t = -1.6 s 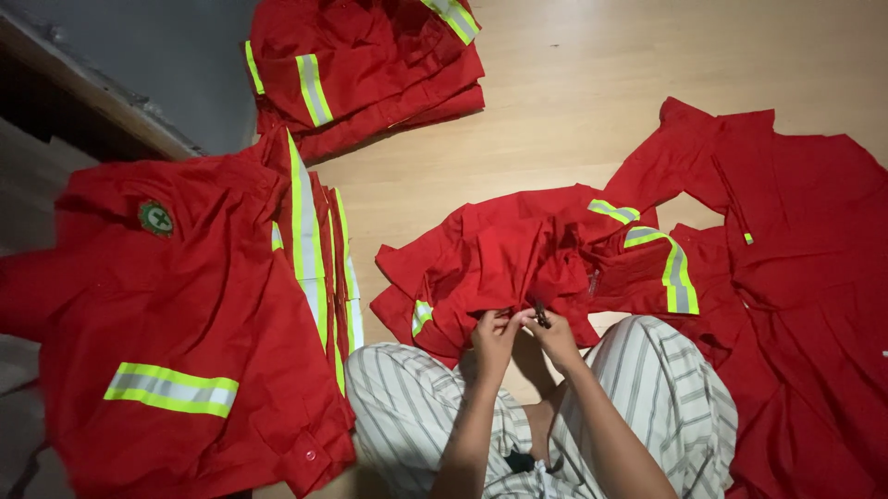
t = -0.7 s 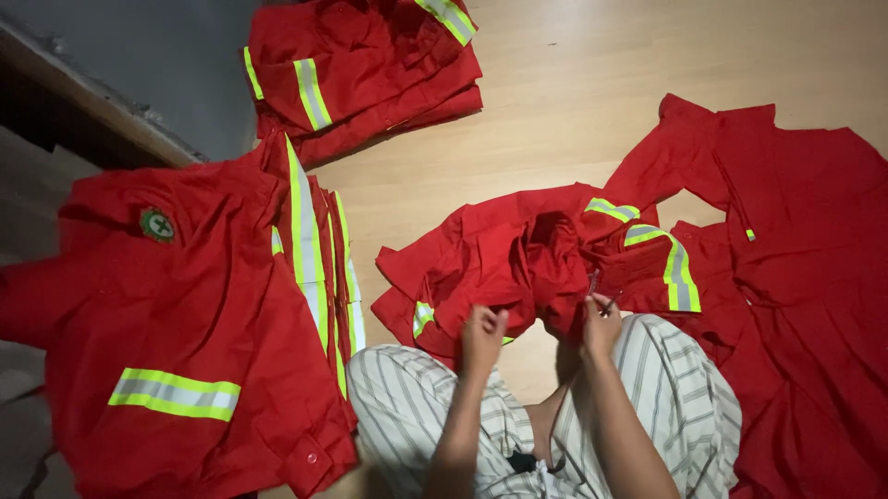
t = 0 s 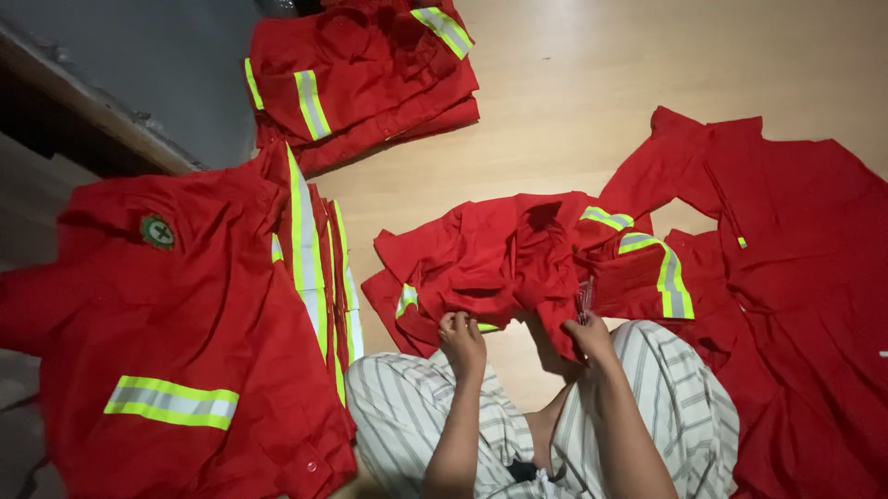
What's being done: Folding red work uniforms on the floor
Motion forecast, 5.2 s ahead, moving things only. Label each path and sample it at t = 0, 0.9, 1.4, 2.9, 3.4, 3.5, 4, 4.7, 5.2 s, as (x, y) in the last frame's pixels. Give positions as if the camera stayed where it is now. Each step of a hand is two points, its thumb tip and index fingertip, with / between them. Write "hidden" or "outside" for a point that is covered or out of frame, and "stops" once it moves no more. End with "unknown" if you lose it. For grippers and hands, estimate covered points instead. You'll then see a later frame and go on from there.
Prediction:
small black thread snips: (584, 308) (540, 317) (513, 322) (510, 333) (503, 338) (501, 338) (503, 344) (543, 319) (483, 359)
left hand: (474, 322)/(467, 316) (447, 296)/(419, 299) (463, 317)/(453, 317) (452, 308)/(449, 305) (415, 293)/(420, 287) (414, 285)/(424, 278) (404, 281)/(412, 275) (484, 327)/(469, 314) (449, 311)/(432, 303)
right hand: (564, 320)/(571, 316) (575, 270)/(575, 270) (493, 330)/(505, 320) (497, 337)/(494, 332) (484, 347)/(487, 329) (481, 353)/(485, 331) (484, 352)/(483, 354) (523, 322)/(522, 317) (471, 364)/(465, 359)

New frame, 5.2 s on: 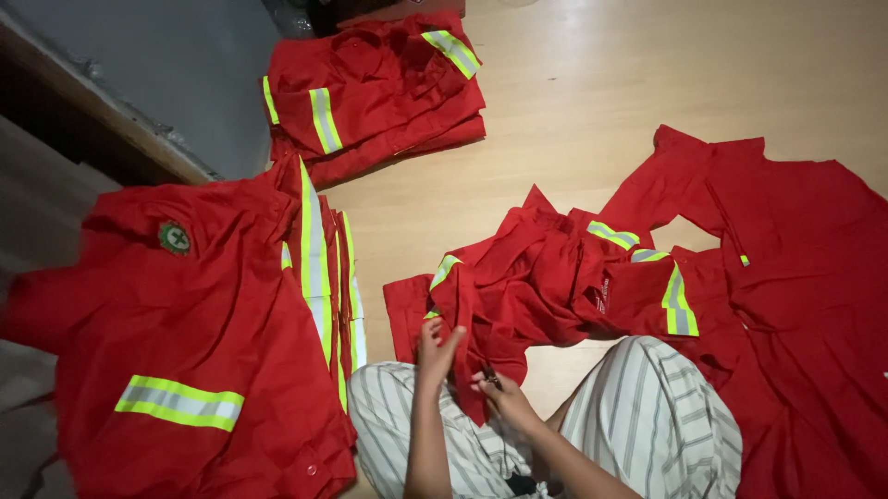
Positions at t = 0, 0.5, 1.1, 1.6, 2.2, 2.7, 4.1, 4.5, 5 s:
small black thread snips: (491, 377) (538, 343) (528, 350) (592, 338) (535, 348) (551, 340) (536, 334) stops
left hand: (459, 328)/(442, 319) (445, 347)/(443, 335) (449, 345)/(458, 341) (471, 347)/(454, 345) (473, 330)/(492, 328) (408, 354)/(393, 355) (470, 324)/(448, 307) (498, 304)/(490, 291) (500, 301)/(495, 295)
right hand: (480, 381)/(473, 376) (518, 343)/(521, 339) (508, 348)/(509, 349) (582, 324)/(569, 322) (514, 347)/(517, 358) (529, 335)/(530, 341) (536, 340)/(534, 332) stops

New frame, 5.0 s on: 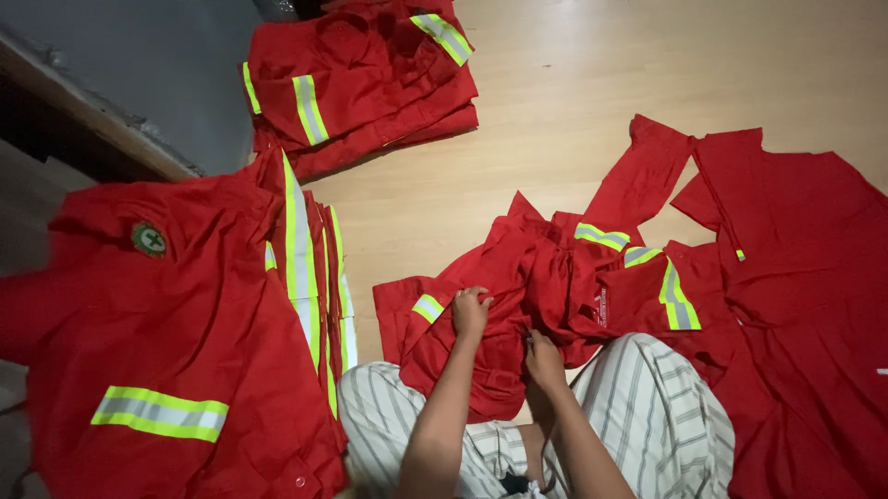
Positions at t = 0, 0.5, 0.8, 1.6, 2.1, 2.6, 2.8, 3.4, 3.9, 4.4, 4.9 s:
red work jacket with reflective stripes: (530, 292) (531, 293) (530, 296) (532, 298) (534, 298) (539, 306) stops
left hand: (491, 299)/(486, 293) (492, 302)/(491, 300) (489, 302)/(489, 306) (476, 302)/(477, 300) (484, 315)/(487, 307) (512, 341)/(513, 341) (525, 342)/(515, 333) (515, 338)/(515, 338) (511, 340)/(509, 336) (519, 339)/(519, 339) (510, 341)/(515, 342)
right hand: (529, 343)/(526, 333) (529, 343)/(529, 331) (530, 348)/(529, 334) (529, 349)/(526, 337) (530, 342)/(525, 334) (526, 325)/(533, 343) (526, 327)/(531, 343) stops

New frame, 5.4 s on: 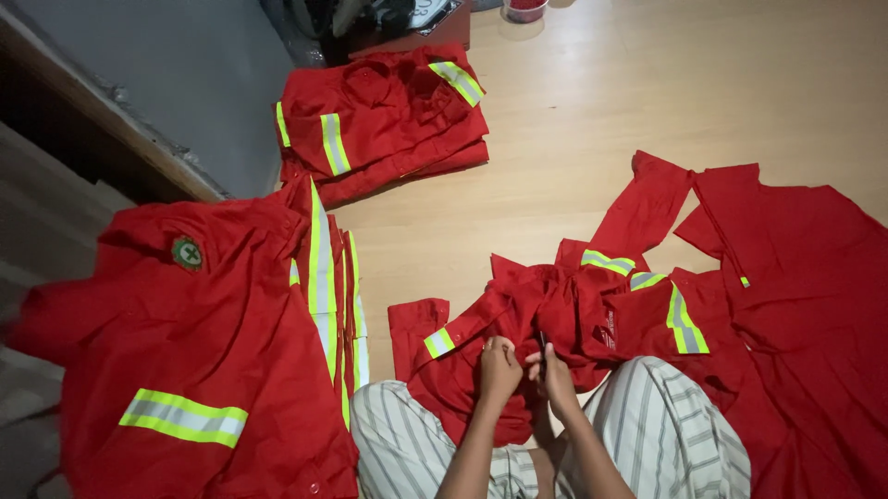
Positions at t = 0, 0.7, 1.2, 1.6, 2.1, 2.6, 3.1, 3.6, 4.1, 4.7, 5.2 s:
small black thread snips: (542, 347) (526, 375) (530, 366) (535, 363) (530, 353) (525, 354) (526, 356) (524, 353) (524, 352) (546, 346) (545, 344)
left hand: (507, 355)/(511, 352) (507, 349)/(510, 349) (499, 344)/(501, 344) (497, 343)/(496, 329) (497, 349)/(501, 336) (499, 349)/(501, 335) (501, 351)/(501, 338) (502, 351)/(503, 338) (502, 349)/(501, 338) (511, 360)/(510, 349) (523, 351)/(518, 344)
right hand: (551, 342)/(526, 361) (521, 354)/(531, 392) (530, 343)/(518, 367) (536, 344)/(523, 364) (520, 353)/(523, 353) (515, 354)/(522, 352) (519, 356)/(528, 357) (517, 358)/(525, 361) (517, 357)/(524, 362) (528, 348)/(529, 348) (530, 348)/(533, 344)

